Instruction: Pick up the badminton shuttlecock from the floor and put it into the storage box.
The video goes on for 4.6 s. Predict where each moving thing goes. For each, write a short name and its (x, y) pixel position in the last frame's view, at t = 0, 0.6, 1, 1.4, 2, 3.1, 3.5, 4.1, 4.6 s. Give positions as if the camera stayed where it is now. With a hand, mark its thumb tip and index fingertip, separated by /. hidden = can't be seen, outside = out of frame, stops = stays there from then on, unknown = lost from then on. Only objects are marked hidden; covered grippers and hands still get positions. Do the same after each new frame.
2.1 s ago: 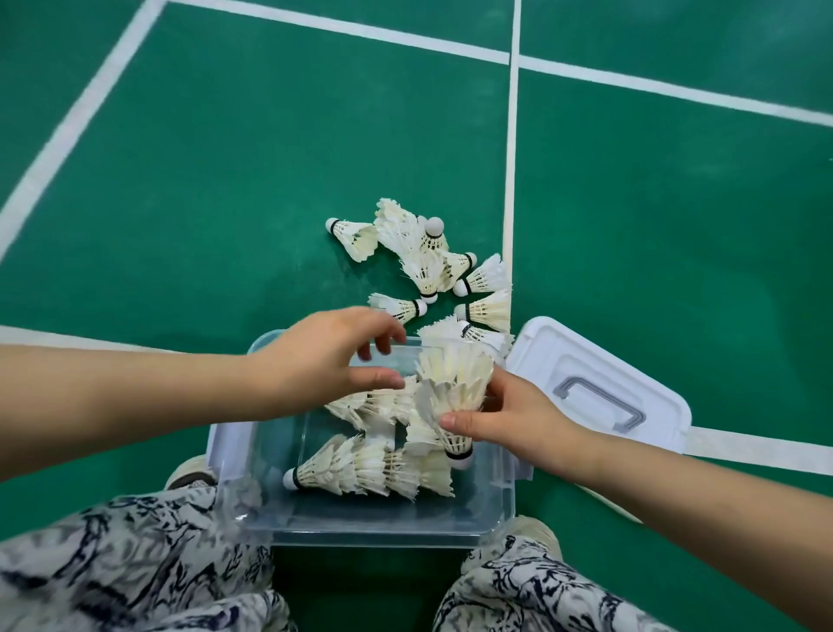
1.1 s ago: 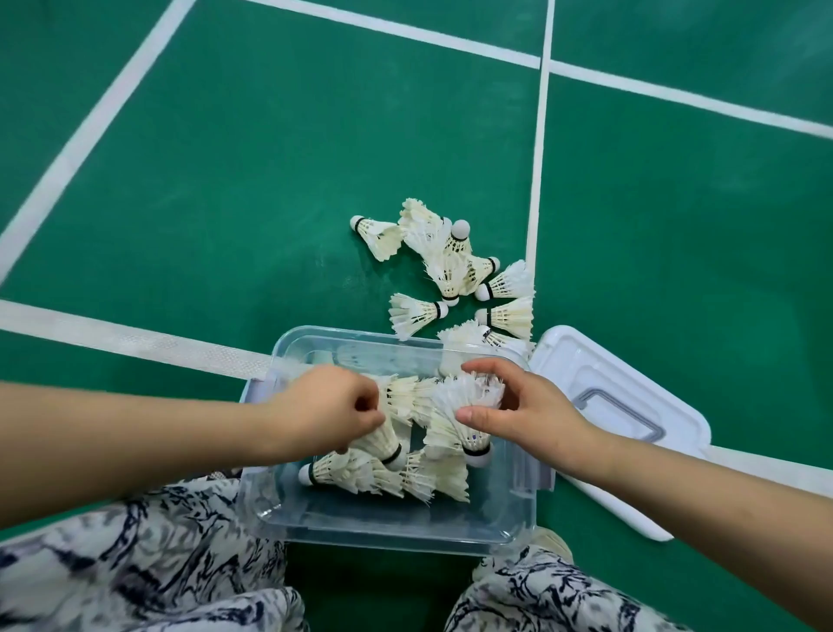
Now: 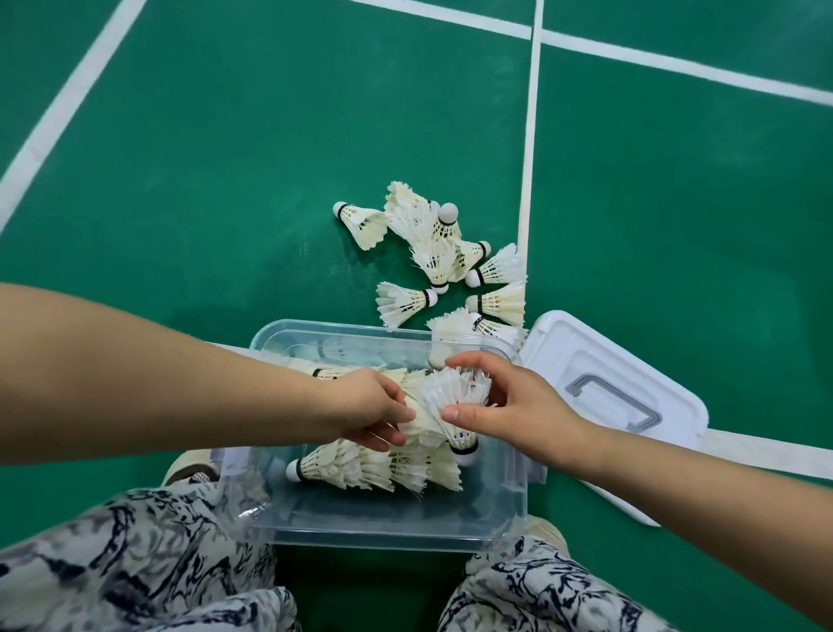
cream feather shuttlecock: (423, 425) (440, 433) stops
white feather shuttlecock: (456, 407) (455, 400) (436, 394) (387, 399) (375, 412) (393, 420) stops
white feather shuttlecock: (452, 331) (452, 331) (452, 331) (452, 331) (452, 331) (452, 331) (452, 331) (452, 331) (436, 325)
left hand: (412, 414)/(408, 411) (415, 407)/(400, 384) (414, 414)/(425, 370) (384, 392)/(368, 395) (358, 402)/(354, 412) (387, 390)/(370, 392) (403, 254)/(394, 279) (410, 234)/(400, 230) (410, 248)/(404, 243)
right hand: (434, 411)/(438, 360) (434, 398)/(446, 336) (408, 399)/(427, 324) (381, 409)/(390, 322) (413, 382)/(415, 336) (424, 381)/(424, 342) (448, 334)/(447, 303) (491, 333)/(466, 284) (452, 335)/(451, 305)

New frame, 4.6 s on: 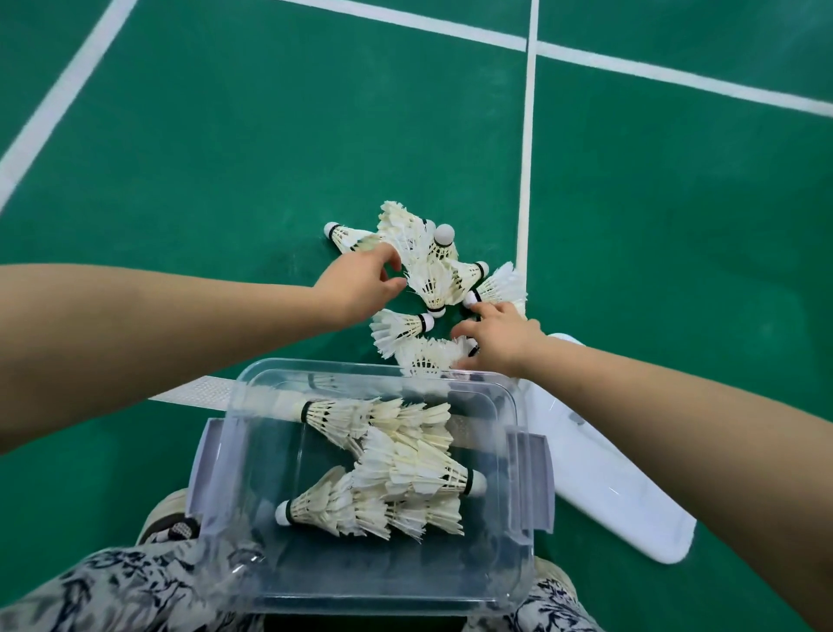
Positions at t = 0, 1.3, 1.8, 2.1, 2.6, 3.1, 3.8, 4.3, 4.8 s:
white feather shuttlecock: (432, 354) (438, 330) (440, 374) (316, 421) (354, 454) (361, 463) (361, 463) (361, 463) hidden
white feather shuttlecock: hidden hidden (474, 323) (470, 326) (444, 355) (426, 398) (326, 393) (326, 431) (345, 462)
left hand: (405, 275)/(398, 268) (400, 293)/(405, 291) (424, 375)/(413, 368) (320, 430)/(304, 439) (351, 460)/(344, 462) (345, 449)/(338, 415) (322, 407)/(303, 399) (314, 419)/(297, 431) (322, 458)/(328, 457)
right hand: (450, 363)/(448, 330) (449, 322)/(449, 311) (473, 349)/(449, 332) (463, 331)/(426, 275) (438, 351)/(399, 300) (429, 398)/(376, 337) (363, 392)/(328, 316) (404, 386)/(377, 338) (438, 384)/(416, 341)

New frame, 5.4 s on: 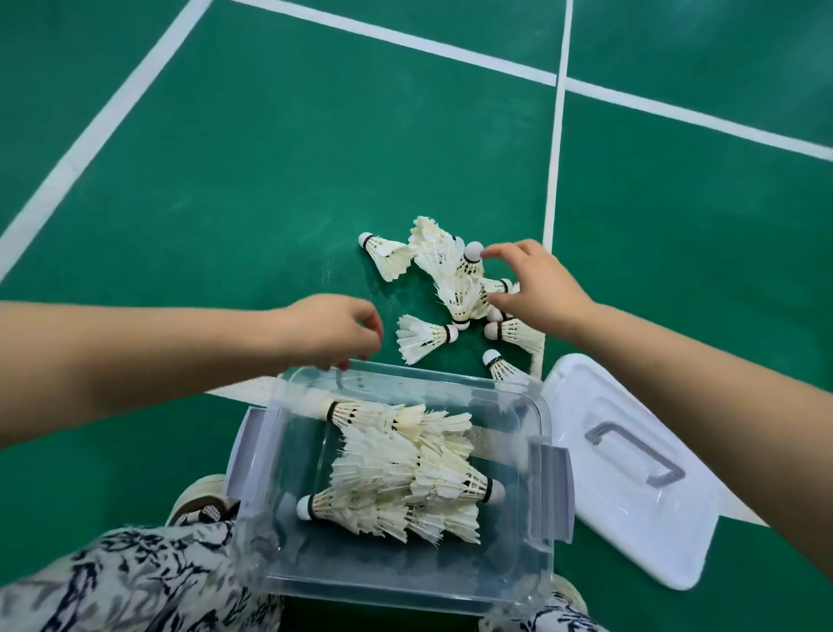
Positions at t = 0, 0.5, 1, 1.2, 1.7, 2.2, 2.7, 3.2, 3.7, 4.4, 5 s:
ivory feather shuttlecock: (458, 298) (460, 299) (468, 288) (477, 266) (435, 364) (364, 421) (364, 411) stops
cream feather shuttlecock: (492, 291) (492, 291) (492, 291) (492, 291) (492, 291) (492, 291) (492, 291) (492, 291) (464, 294) (488, 286) hidden
bright white feather shuttlecock: (522, 304) (522, 304) (522, 304) (522, 304) (522, 304) (522, 304) (522, 304) (522, 304) (514, 290) (503, 272) (483, 301)
cream feather shuttlecock: (518, 334) (518, 334) (518, 334) (518, 334) (518, 334) (518, 334) (518, 334) (518, 334) (517, 334) (515, 335) (503, 380)
left hand: (374, 341)/(385, 342) (372, 281)/(386, 292) (374, 284)/(386, 292) (392, 289)/(401, 291) (428, 394)/(434, 348) (351, 394)/(362, 394) (392, 367)/(403, 369) (435, 340)/(436, 311) (441, 322)/(432, 307) (453, 335)/(438, 257) (443, 367)/(445, 304)
right hand: (490, 293)/(479, 251) (479, 308)/(457, 299) (494, 290)/(478, 291) (494, 281)/(488, 276) (436, 383)/(436, 372) (364, 409)/(360, 417) (403, 399)/(399, 398) (490, 329)/(503, 266) (449, 307)/(461, 289) (497, 280)/(495, 288) (466, 326)/(475, 332)

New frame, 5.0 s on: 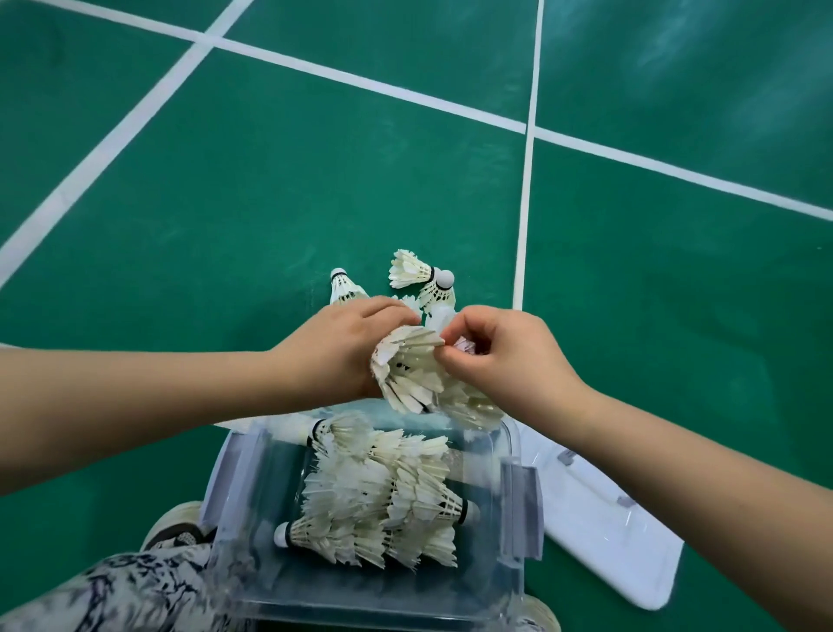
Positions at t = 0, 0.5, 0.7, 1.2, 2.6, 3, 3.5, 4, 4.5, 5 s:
cream feather shuttlecock: (409, 367) (390, 365) (371, 365) (338, 345) (351, 365) (354, 376) (361, 382) (352, 375) (354, 386) (405, 387)
bright white feather shuttlecock: (449, 326) (444, 340) (422, 342) (386, 322) (398, 342) (401, 351) (436, 394) (392, 443) (386, 438) (386, 438)
cream feather shuttlecock: (469, 397) (440, 415) (421, 409) (380, 445) (361, 436) (352, 440) stops
white feather shuttlecock: hidden hidden hidden hidden hidden hidden hidden (333, 317) (333, 333) (355, 348)
left hand: (415, 387)/(418, 329) (398, 402)/(393, 369) (376, 388)/(364, 364) (340, 368)/(337, 337) (354, 384)/(355, 354) (352, 391)/(353, 364) (359, 395)/(359, 371) (348, 392)/(362, 328) (347, 404)/(359, 331) (363, 410)/(370, 333)
right hand: (436, 349)/(443, 354) (420, 372)/(429, 348) (442, 390)/(446, 356) (392, 448)/(376, 453) (381, 467)/(380, 470) (415, 414)/(431, 409) (449, 389)/(469, 418) (401, 448)/(424, 481) (379, 431)/(408, 417) (417, 396)/(440, 417)

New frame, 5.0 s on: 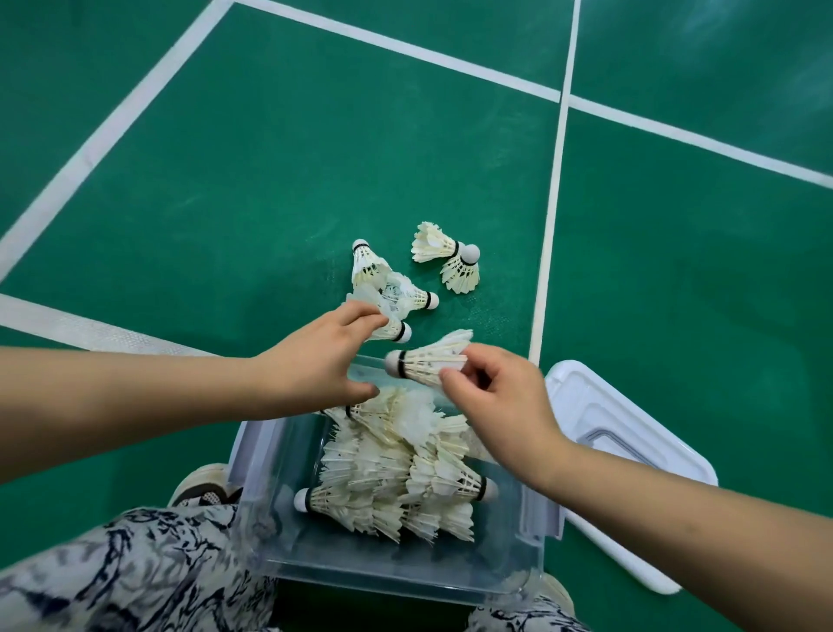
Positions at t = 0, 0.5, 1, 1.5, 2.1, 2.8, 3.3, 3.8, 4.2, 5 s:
cream feather shuttlecock: (432, 362) (451, 420) (412, 416) stops
white feather shuttlecock: (380, 321) (386, 322) (391, 324) (434, 329) (482, 417) (457, 429) stops
cream feather shuttlecock: (462, 270) (462, 270) (462, 270) (462, 270) (462, 270) (462, 270) (462, 270) (462, 270) (462, 270) (463, 287)
bright white feather shuttlecock: (494, 376) (494, 376) (494, 376) (494, 376) (494, 376) (494, 376) (494, 376) (496, 354) (539, 253) (521, 260)
left hand: (386, 384)/(395, 306) (395, 391)/(403, 312) (394, 394)/(408, 317) (443, 387)/(454, 352) (423, 402)/(446, 368) (412, 413)/(435, 376) (432, 380)/(445, 340) (405, 351)/(420, 317) (381, 293)/(385, 238) (348, 280)/(363, 260)
right hand: (444, 372)/(466, 394) (460, 430)/(492, 457) (415, 436)/(434, 458) (448, 341)/(433, 292) (489, 404)/(506, 422) (473, 375)/(494, 394) (531, 350)/(520, 361) (517, 306)/(490, 331) (471, 274)/(502, 234) (482, 275)/(482, 268)

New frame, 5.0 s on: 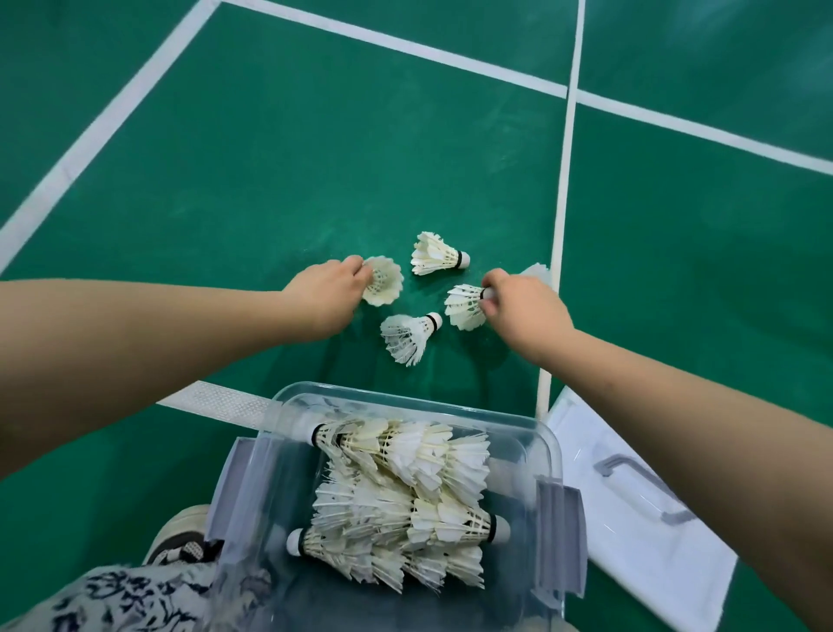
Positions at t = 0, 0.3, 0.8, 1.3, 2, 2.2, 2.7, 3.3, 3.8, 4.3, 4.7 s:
cream feather shuttlecock: (379, 280) (380, 259) (455, 387) (413, 398) (396, 409) (395, 413) (523, 492) (441, 482) (407, 454) (420, 488) (464, 490)
cream feather shuttlecock: (469, 305) (482, 314) (430, 468) (370, 450) (356, 465) (356, 472) (453, 566) (420, 567) (376, 596) (372, 619) (372, 619)
bright white feather shuttlecock: (534, 278) (516, 318) (473, 415) (396, 593) (310, 617) outside outside outside outside outside hidden
left hand: (344, 299)/(360, 276) (371, 329)/(365, 244) (411, 543)/(452, 342) (363, 464)/(397, 355) (354, 476)/(396, 367) (357, 484)/(399, 371) (461, 589)/(502, 438) (382, 619)/(416, 425) (316, 507)/(378, 432) (334, 499)/(391, 449) (419, 531)/(451, 478)
right hand: (489, 291)/(489, 282) (508, 287)/(507, 281) (460, 407)/(477, 414) (429, 518)/(424, 522) (329, 602)/(308, 586) (376, 542)/(358, 533) (413, 542)/(382, 545) (449, 520)/(463, 532) (387, 590)/(401, 592) (404, 563)/(397, 562) (511, 451)/(457, 531)

